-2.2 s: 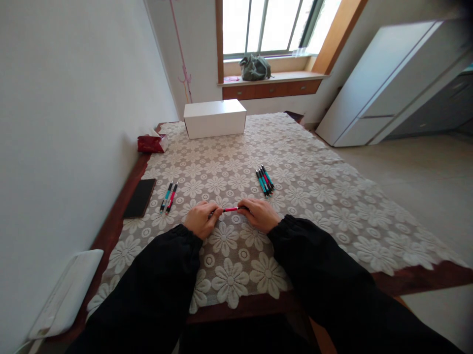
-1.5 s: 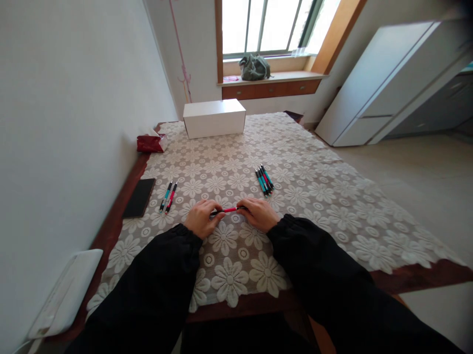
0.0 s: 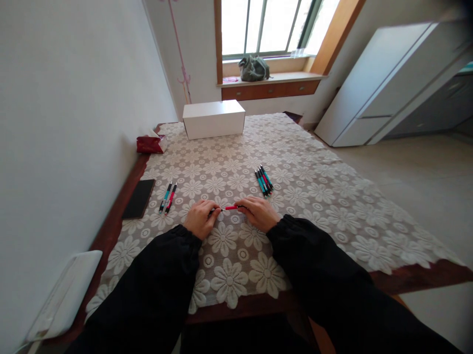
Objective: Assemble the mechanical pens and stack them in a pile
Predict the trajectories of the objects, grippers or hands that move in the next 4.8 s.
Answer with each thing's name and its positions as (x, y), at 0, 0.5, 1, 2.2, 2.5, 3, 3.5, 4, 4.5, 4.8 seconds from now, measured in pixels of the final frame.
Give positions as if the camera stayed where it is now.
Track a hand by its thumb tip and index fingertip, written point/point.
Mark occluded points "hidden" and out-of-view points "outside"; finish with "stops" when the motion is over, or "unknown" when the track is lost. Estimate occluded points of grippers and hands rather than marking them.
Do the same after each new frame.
red pen barrel: (234, 207) (243, 201) (237, 200) stops
thin white pen refill: (224, 209) (225, 206) (231, 212) (232, 209) (232, 208) (231, 211) (230, 214) stops
right hand: (238, 208)/(235, 209) (247, 200)/(243, 202) (237, 208)/(233, 205) (242, 205)/(239, 208) (242, 206)/(239, 209) (239, 211)/(237, 214) stops

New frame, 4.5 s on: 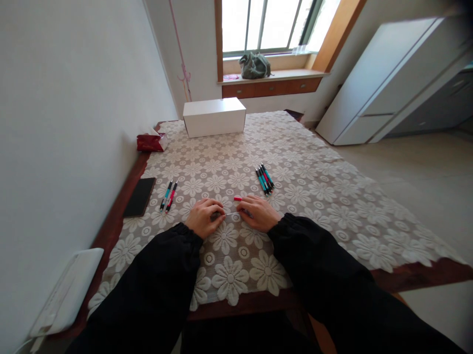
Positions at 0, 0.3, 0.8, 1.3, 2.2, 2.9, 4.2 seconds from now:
left hand: (223, 217)/(224, 217) (223, 217)/(224, 217) (224, 218)/(225, 217) (217, 212)/(221, 212) (211, 216)/(218, 214) (214, 213)/(218, 211) (215, 214)/(219, 211)

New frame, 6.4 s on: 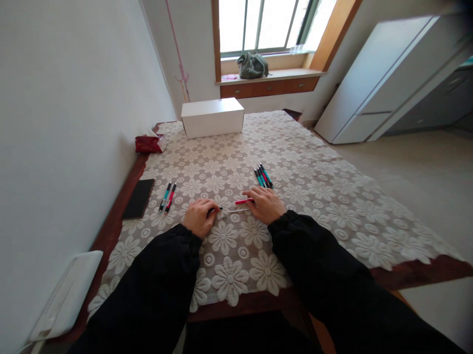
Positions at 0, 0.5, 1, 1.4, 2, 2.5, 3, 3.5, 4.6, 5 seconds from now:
thin white pen refill: (238, 210) (234, 211) (231, 213) (232, 214) (230, 214) (229, 215) (230, 213) (230, 214) (230, 206) (231, 207)
left hand: (214, 212)/(218, 213) (213, 213)/(219, 213) (222, 218)/(222, 218) (222, 216)/(222, 218) (221, 216)/(223, 217) (224, 216)/(224, 217) (223, 215)/(224, 215) (224, 216)/(225, 216) (216, 210)/(219, 208) (219, 212)/(222, 209)
right hand: (248, 201)/(242, 197) (240, 207)/(239, 208) (240, 210)/(240, 212) (239, 212)/(239, 213) (238, 213)/(238, 215) (235, 216)/(234, 217) (237, 216)/(236, 216) (236, 214)/(236, 215) (240, 206)/(240, 208) (239, 207)/(239, 210)

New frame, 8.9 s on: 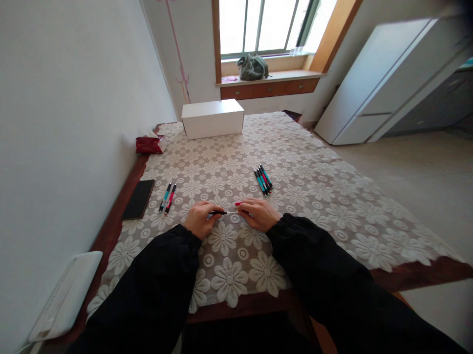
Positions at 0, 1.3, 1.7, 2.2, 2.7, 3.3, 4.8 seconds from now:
right hand: (238, 213)/(238, 216) (241, 205)/(239, 203) (240, 207)/(242, 207) (240, 207)/(240, 208) (235, 213)/(235, 213) stops

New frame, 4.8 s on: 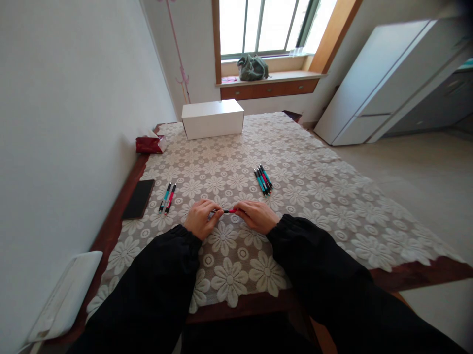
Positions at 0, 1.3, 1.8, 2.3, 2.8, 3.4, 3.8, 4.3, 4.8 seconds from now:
red pen barrel: (236, 210) (236, 211) (236, 210) (236, 210) (236, 210) (236, 209) (236, 210) (235, 211) (248, 193)
black pen grip with tip: (224, 211) (224, 211) (223, 210) (224, 211) (225, 210) (225, 210) (225, 211) (225, 211) (237, 186)
left hand: (222, 211)/(222, 214) (222, 213)/(221, 208) (223, 214)/(220, 208) (223, 213)/(221, 207) (222, 211)/(221, 208) (223, 212)/(221, 215) (223, 213)/(222, 212) (222, 212)/(222, 213) (211, 205)/(211, 195)
right hand: (236, 212)/(234, 214) (236, 211)/(235, 212) (236, 211)/(235, 212) (237, 211)/(235, 212) (237, 211)/(235, 212) (237, 212)/(234, 213) (236, 212)/(234, 213) (235, 215)/(235, 214) (248, 198)/(256, 203)

